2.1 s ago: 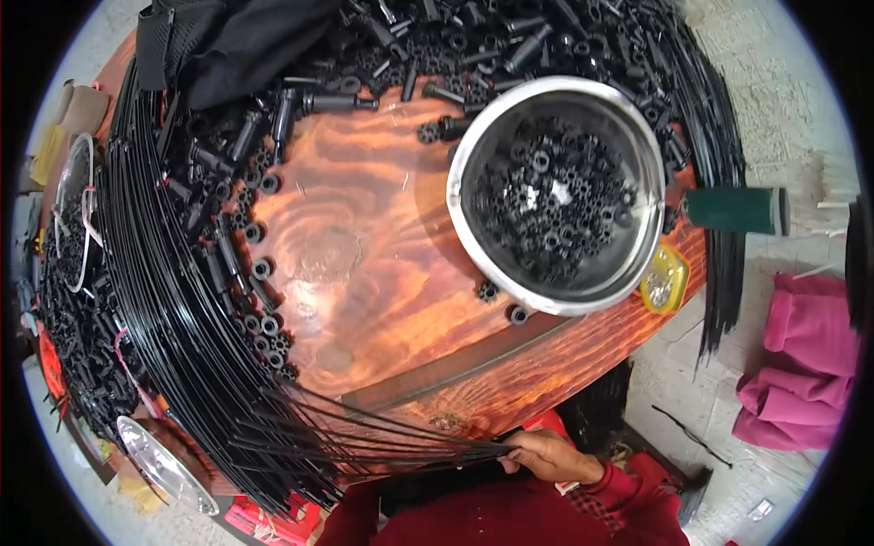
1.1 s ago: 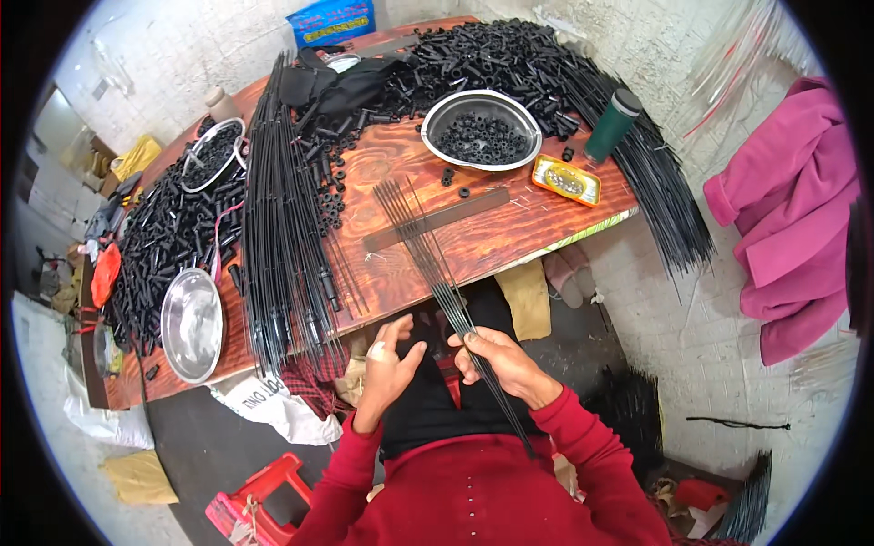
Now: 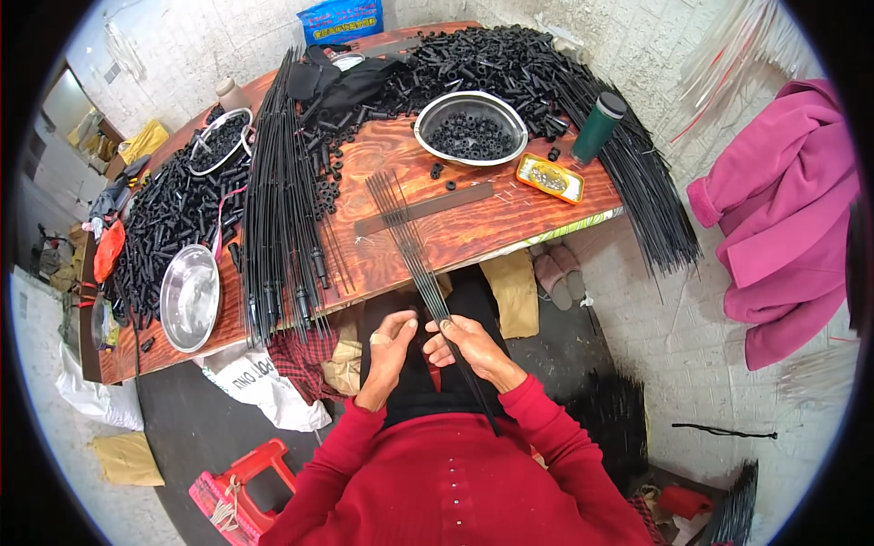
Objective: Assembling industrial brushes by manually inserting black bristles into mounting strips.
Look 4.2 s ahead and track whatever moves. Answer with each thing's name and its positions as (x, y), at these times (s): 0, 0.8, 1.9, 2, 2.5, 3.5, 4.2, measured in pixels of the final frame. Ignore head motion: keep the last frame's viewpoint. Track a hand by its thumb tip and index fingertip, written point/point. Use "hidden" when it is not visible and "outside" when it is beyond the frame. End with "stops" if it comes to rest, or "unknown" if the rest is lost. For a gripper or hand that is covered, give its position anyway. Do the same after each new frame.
small bunch of thin black ribs: (433, 300) (432, 293) (416, 293) (425, 302) (418, 293) (409, 295) (417, 287)
left hand: (412, 319)/(410, 307) (435, 302)/(434, 311) (424, 302)/(437, 301) (428, 301)/(439, 299) (425, 299)/(436, 298) (423, 306)/(431, 304) (433, 303)/(442, 301)
right hand: (443, 320)/(429, 327) (450, 312)/(433, 324) (433, 321)/(426, 343) (463, 314)/(464, 331) (635, 174)/(637, 173) (627, 163)/(632, 165) (706, 139)/(696, 138)

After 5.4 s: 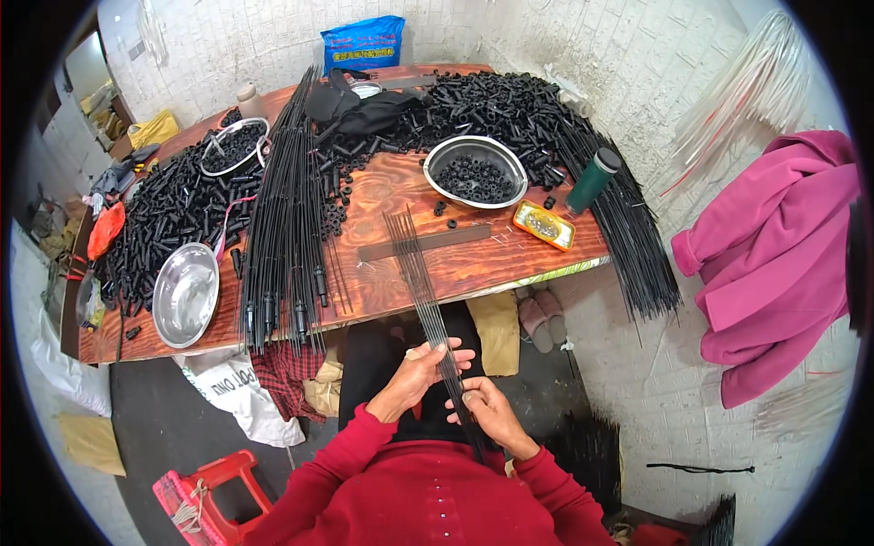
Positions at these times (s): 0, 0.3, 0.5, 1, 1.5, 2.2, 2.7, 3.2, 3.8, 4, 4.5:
small bunch of thin black ribs: (436, 334) (429, 323) (432, 324) (434, 330) (440, 336) (433, 288) (417, 289) (407, 287) (396, 295) (400, 285) (409, 294)
left hand: (442, 343)/(457, 340) (426, 308)/(440, 302) (429, 308)/(442, 302) (411, 330)/(422, 329) (425, 307)/(429, 269) (398, 232)/(408, 220) (397, 258)/(413, 226) (300, 295)/(306, 265) (349, 298)/(343, 252) (408, 303)/(401, 258) (422, 305)/(428, 295)
right hand: (466, 393)/(460, 391) (452, 370)/(439, 371) (450, 359)/(436, 363) (443, 344)/(432, 354) (460, 356)/(446, 372) (437, 304)/(423, 317) (427, 329)/(420, 337) (415, 323)/(407, 330) (407, 326)/(398, 332) (411, 329)/(403, 335) (409, 326)/(401, 325)

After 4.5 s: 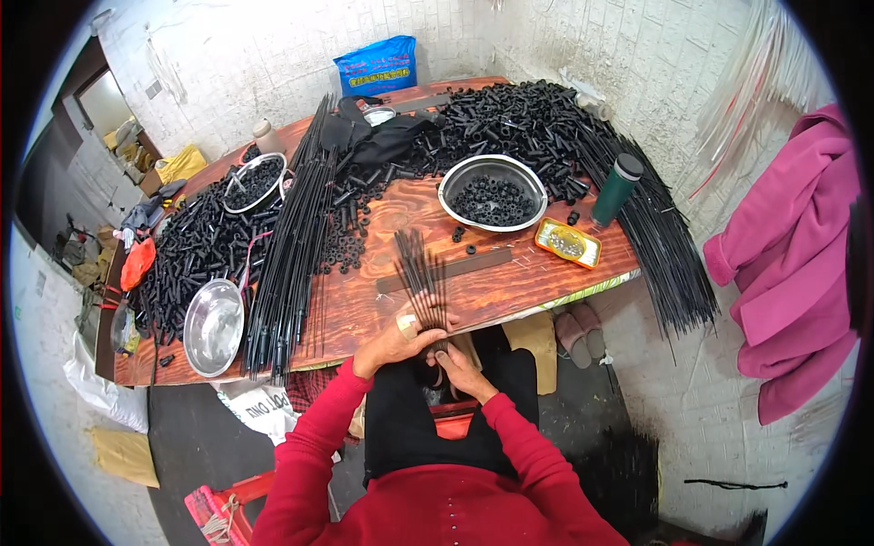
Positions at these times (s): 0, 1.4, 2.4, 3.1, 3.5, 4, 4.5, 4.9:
small bunch of thin black ribs: (433, 322) (415, 315) (406, 302) (412, 299) (408, 315) (401, 316) (411, 312) (417, 305)
left hand: (442, 335)/(449, 324) (430, 351)/(434, 320) (407, 314)/(419, 287) (419, 312)/(428, 296) (423, 340)/(432, 328) (419, 358)/(432, 344) (420, 348)/(431, 335) (419, 341)/(428, 329)
right hand: (436, 353)/(428, 352) (400, 336)/(405, 317) (405, 332)/(411, 315) (415, 333)/(426, 317) (434, 301)/(432, 297) (399, 283)/(411, 281) (397, 285)/(404, 279) (487, 197)/(486, 195)

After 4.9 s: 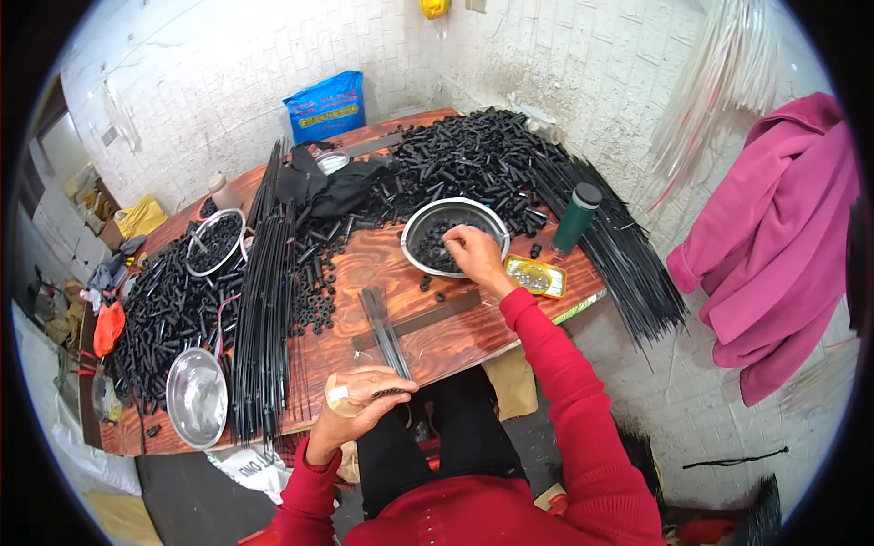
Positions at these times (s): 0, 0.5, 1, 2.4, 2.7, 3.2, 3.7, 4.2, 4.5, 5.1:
round yellow dish of small metal parts: (533, 278) (533, 278) (522, 276) (506, 310) stops
short thin metal wire: hidden hidden hidden hidden hidden hidden hidden (509, 280) (401, 357) (401, 350)
left hand: (404, 400)/(410, 387) (395, 392)/(400, 381) (397, 393)/(403, 382) (389, 387)/(396, 376) (390, 386)/(397, 375) (389, 384)/(394, 372) (387, 384)/(392, 372) (400, 375)/(403, 360) stops
right hand: (446, 241)/(445, 239) (538, 259)/(538, 258) (536, 268)/(542, 264) (529, 272)/(532, 274) (524, 273)/(528, 274) (527, 272)/(530, 272) (535, 267)/(537, 265) (502, 286)/(494, 283) (449, 355)/(410, 351) (445, 349)/(406, 342)

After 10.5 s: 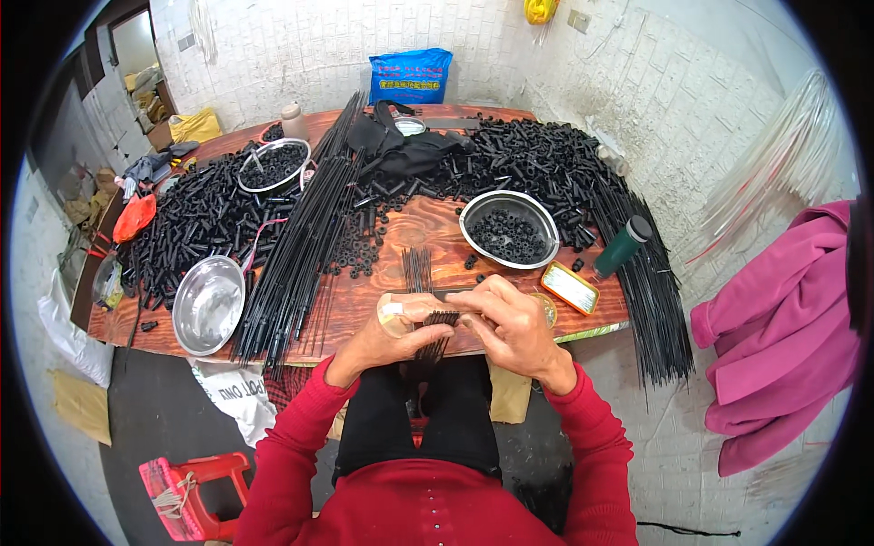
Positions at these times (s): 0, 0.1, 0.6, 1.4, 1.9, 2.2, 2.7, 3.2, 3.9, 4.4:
left hand: (449, 334)/(450, 320) (448, 334)/(446, 321) (445, 329)/(443, 318) (446, 330)/(435, 320) (446, 326)/(439, 317) (447, 325)/(442, 318) (445, 327)/(441, 317) (446, 320)/(442, 312) (430, 309)/(443, 289) (443, 322)/(445, 305)
right hand: (471, 316)/(457, 302) (465, 318)/(451, 300) (461, 315)/(450, 297) (462, 315)/(443, 297) (462, 310)/(446, 295) (455, 311)/(446, 295) (452, 310)/(449, 297) (460, 307)/(445, 291) (470, 303)/(454, 287) (460, 309)/(442, 293)

